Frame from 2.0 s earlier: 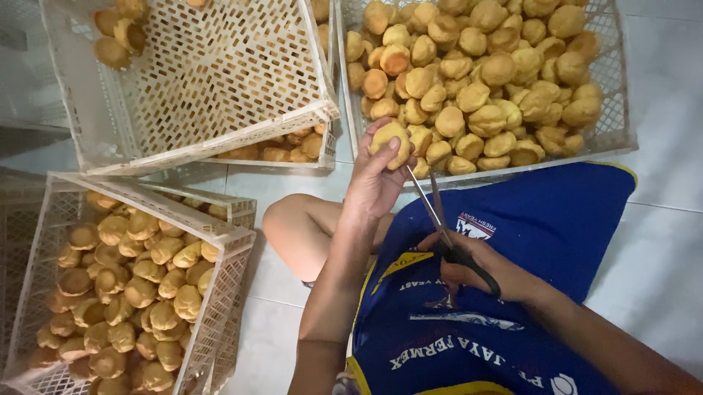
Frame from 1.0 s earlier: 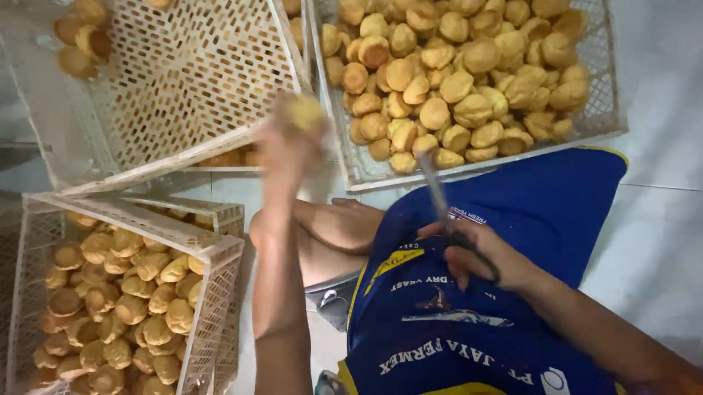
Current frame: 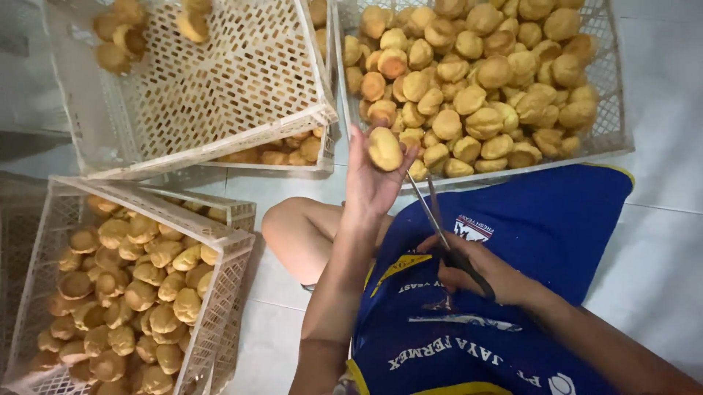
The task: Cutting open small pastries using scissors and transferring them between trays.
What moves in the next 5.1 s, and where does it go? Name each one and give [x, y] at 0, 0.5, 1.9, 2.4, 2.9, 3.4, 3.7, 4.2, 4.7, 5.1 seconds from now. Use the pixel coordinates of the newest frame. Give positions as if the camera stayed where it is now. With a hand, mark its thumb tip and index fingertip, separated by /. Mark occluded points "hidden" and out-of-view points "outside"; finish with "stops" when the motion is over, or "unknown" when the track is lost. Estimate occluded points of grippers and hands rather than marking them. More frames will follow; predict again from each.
black-handled scissors: [445, 241] [442, 241] [445, 234] [439, 243] [441, 235] [468, 218] [465, 221] [447, 238] [433, 244] [436, 245]
small golden pastry: [384, 149] [397, 156] [137, 63] stops
small golden pastry: hidden hidden [385, 151] [388, 156] [412, 175] [203, 79] [164, 68] stops
small golden pastry: hidden hidden hidden hidden hidden [376, 137] [383, 148] [394, 165] [377, 159] [376, 164]
left hand: [351, 126]/[380, 121] [401, 144]/[397, 124] [386, 146]/[377, 126] [392, 147]/[387, 131] [430, 185]/[417, 151] [248, 57]/[207, 57] [385, 144]/[389, 144] [399, 180]/[385, 139] [378, 153]/[375, 133] [378, 156]/[378, 136]
right hand: [436, 274]/[420, 249] [436, 274]/[420, 248] [441, 261]/[425, 242] [437, 276]/[416, 255] [434, 262]/[416, 240] [462, 231]/[440, 225] [455, 240]/[442, 228] [441, 264]/[427, 241] [430, 276]/[411, 254] [434, 278]/[415, 257]

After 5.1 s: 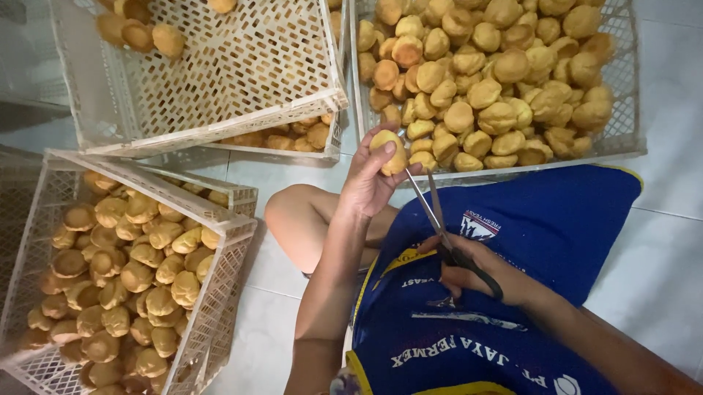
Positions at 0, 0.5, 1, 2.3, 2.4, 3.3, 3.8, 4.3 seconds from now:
black-handled scissors: [446, 239] [445, 230] [485, 211] [454, 236] [457, 235] [486, 210] [466, 224] [449, 237]
small golden pastry: [388, 153] [418, 174] [218, 31] hidden hidden hidden hidden hidden
small golden pastry: hidden hidden hidden [423, 161] [429, 172] [236, 8] outside outside
small golden pastry: hidden hidden hidden hidden hidden [398, 149] [406, 126] [403, 140]
left hand: [392, 144]/[391, 123] [434, 185]/[429, 151] [322, 61]/[272, 20] [423, 157]/[422, 129] [428, 174]/[429, 144] [298, 39]/[239, 27] [415, 148]/[404, 111] [410, 155]/[403, 113]
right hand: [442, 272]/[423, 250] [442, 255]/[419, 237] [482, 224]/[455, 213] [454, 264]/[426, 240] [455, 261]/[426, 238] [480, 219]/[456, 213] [457, 250]/[444, 231] [447, 266]/[425, 245]

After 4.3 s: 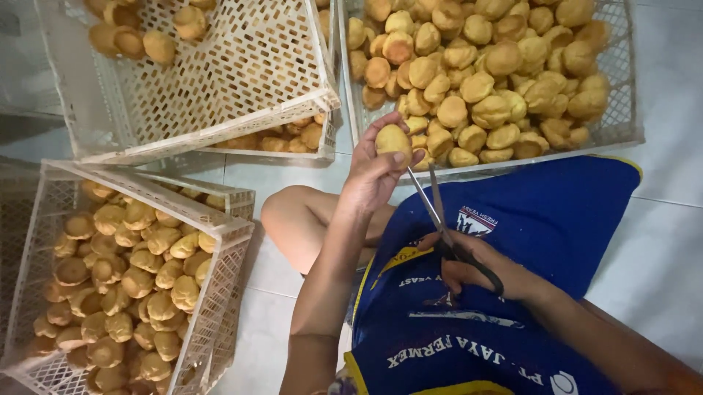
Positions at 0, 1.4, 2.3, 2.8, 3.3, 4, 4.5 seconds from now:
black-handled scissors: [446, 238] [468, 213] [449, 226] [478, 209] [472, 215] [450, 239] [453, 234]
small golden pastry: [393, 145] [212, 3] stops
small golden pastry: hidden [398, 95] [423, 169] [206, 35] [187, 85] stops
small golden pastry: hidden hidden hidden hidden [395, 120] [398, 148] [426, 176]
left hand: [404, 158]/[396, 115] [385, 100]/[385, 77] [438, 176]/[428, 145] [302, 27]/outside [407, 115]/[393, 105] [406, 135]/[405, 121] [454, 190]/[441, 157]
right hand: [444, 268]/[422, 247] [460, 238]/[449, 221] [442, 255]/[425, 234] [469, 222]/[449, 214] [461, 239]/[450, 223] [443, 270]/[425, 249] [448, 260]/[428, 241]

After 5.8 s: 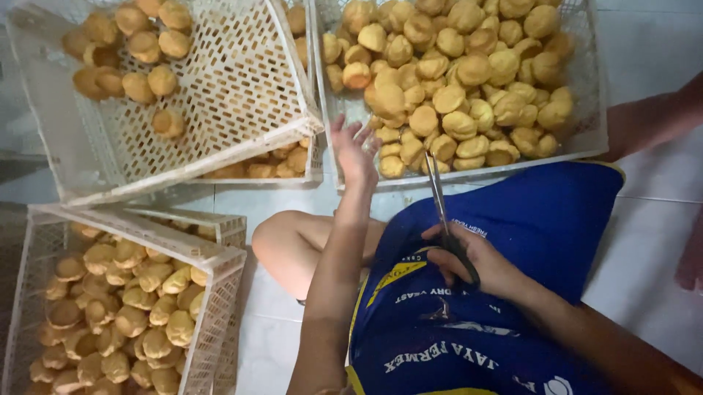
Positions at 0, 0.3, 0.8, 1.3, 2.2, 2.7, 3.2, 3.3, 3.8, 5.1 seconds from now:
black-handled scissors: [446, 230] [459, 234] [447, 247] [436, 248] [440, 243] [437, 250] [460, 229] [458, 229] [433, 249] [465, 227]
small golden pastry: hidden [400, 123] [391, 146] [384, 160] [404, 180] [394, 184] [161, 56] stops
small golden pastry: hidden [348, 114] [348, 114] [348, 114] [348, 114] [348, 114] [359, 135] [362, 139] [375, 162] [187, 28]
left hand: [349, 127]/[340, 115] [412, 133]/[405, 115] [379, 137]/[387, 118] [390, 150]/[386, 131] [424, 183]/[411, 158] [418, 217]/[409, 163] [358, 110]/[360, 110] [365, 133]/[357, 101] [380, 150]/[376, 129] [381, 115]/[367, 94]
right hand: [431, 254]/[424, 236] [447, 258]/[439, 241] [435, 271]/[423, 246] [429, 280]/[411, 254] [436, 268]/[415, 252] [437, 278]/[422, 264] [454, 252]/[441, 236] [452, 254]/[439, 237] [431, 282]/[409, 257] [457, 247]/[443, 235]

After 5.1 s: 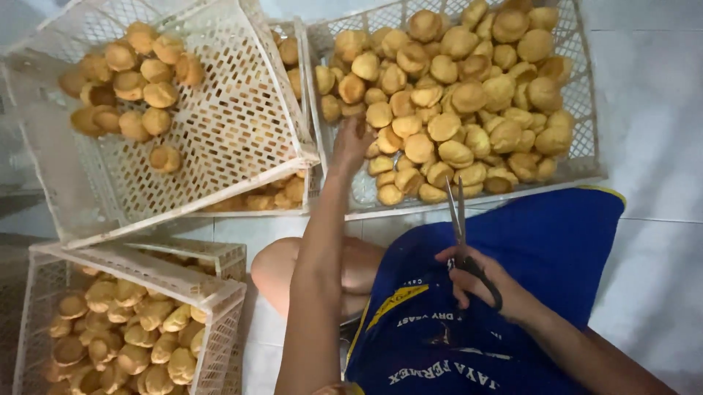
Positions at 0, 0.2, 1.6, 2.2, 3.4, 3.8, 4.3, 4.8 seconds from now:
black-handled scissors: [461, 251] [452, 254] [437, 262] [459, 249] [434, 267] [437, 270] [452, 249] [428, 270]
small golden pastry: hidden [363, 130] [381, 183] [172, 98] stops
small golden pastry: hidden hidden [350, 136] hidden [402, 218] [306, 161] hidden hidden
small golden pastry: hidden hidden hidden hidden hidden hidden [369, 139] [373, 173]
left hand: [376, 135]/[362, 114] [376, 134]/[358, 124] [402, 203]/[390, 166] [358, 148]/[355, 123] [427, 227]/[418, 191] [325, 168]/[302, 146] [382, 146]/[371, 130] [374, 166]/[370, 144]
right hand: [454, 272]/[439, 258] [446, 279]/[433, 260] [431, 292]/[417, 272] [448, 272]/[437, 254] [435, 296]/[409, 273] [440, 297]/[415, 275] [448, 273]/[432, 256] [424, 295]/[404, 268]

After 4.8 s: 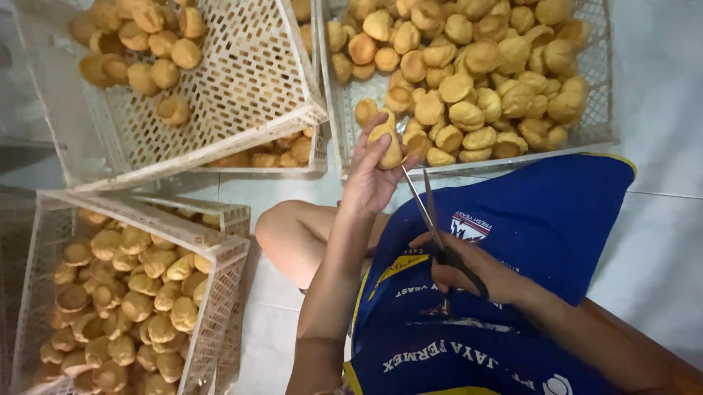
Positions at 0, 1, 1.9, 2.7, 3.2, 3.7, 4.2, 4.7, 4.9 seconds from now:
black-handled scissors: [437, 241] [459, 216] [433, 246] [446, 226] [465, 216] [442, 239] [440, 234] [457, 220] [456, 216]
small golden pastry: [386, 144] [175, 51] hidden hidden hidden hidden hidden hidden hidden
small golden pastry: hidden hidden [376, 153] [286, 108] [187, 98] stops
small golden pastry: hidden hidden hidden [376, 128] [389, 111] [392, 143] [409, 175] [188, 33] [195, 43]
left hand: [388, 135]/[384, 114] [359, 97]/[362, 93] [382, 147]/[376, 124] [312, 105]/[267, 87] [400, 114]/[383, 99] [398, 136]/[391, 115] [417, 176]/[411, 148] [299, 51]/[245, 80] [384, 143]/[401, 127]
right hand: [432, 266]/[414, 239] [453, 233]/[436, 222] [430, 277]/[410, 252] [442, 252]/[422, 233] [455, 239]/[443, 224] [433, 264]/[419, 241] [430, 258]/[418, 236] [456, 237]/[433, 226] [451, 237]/[436, 223]

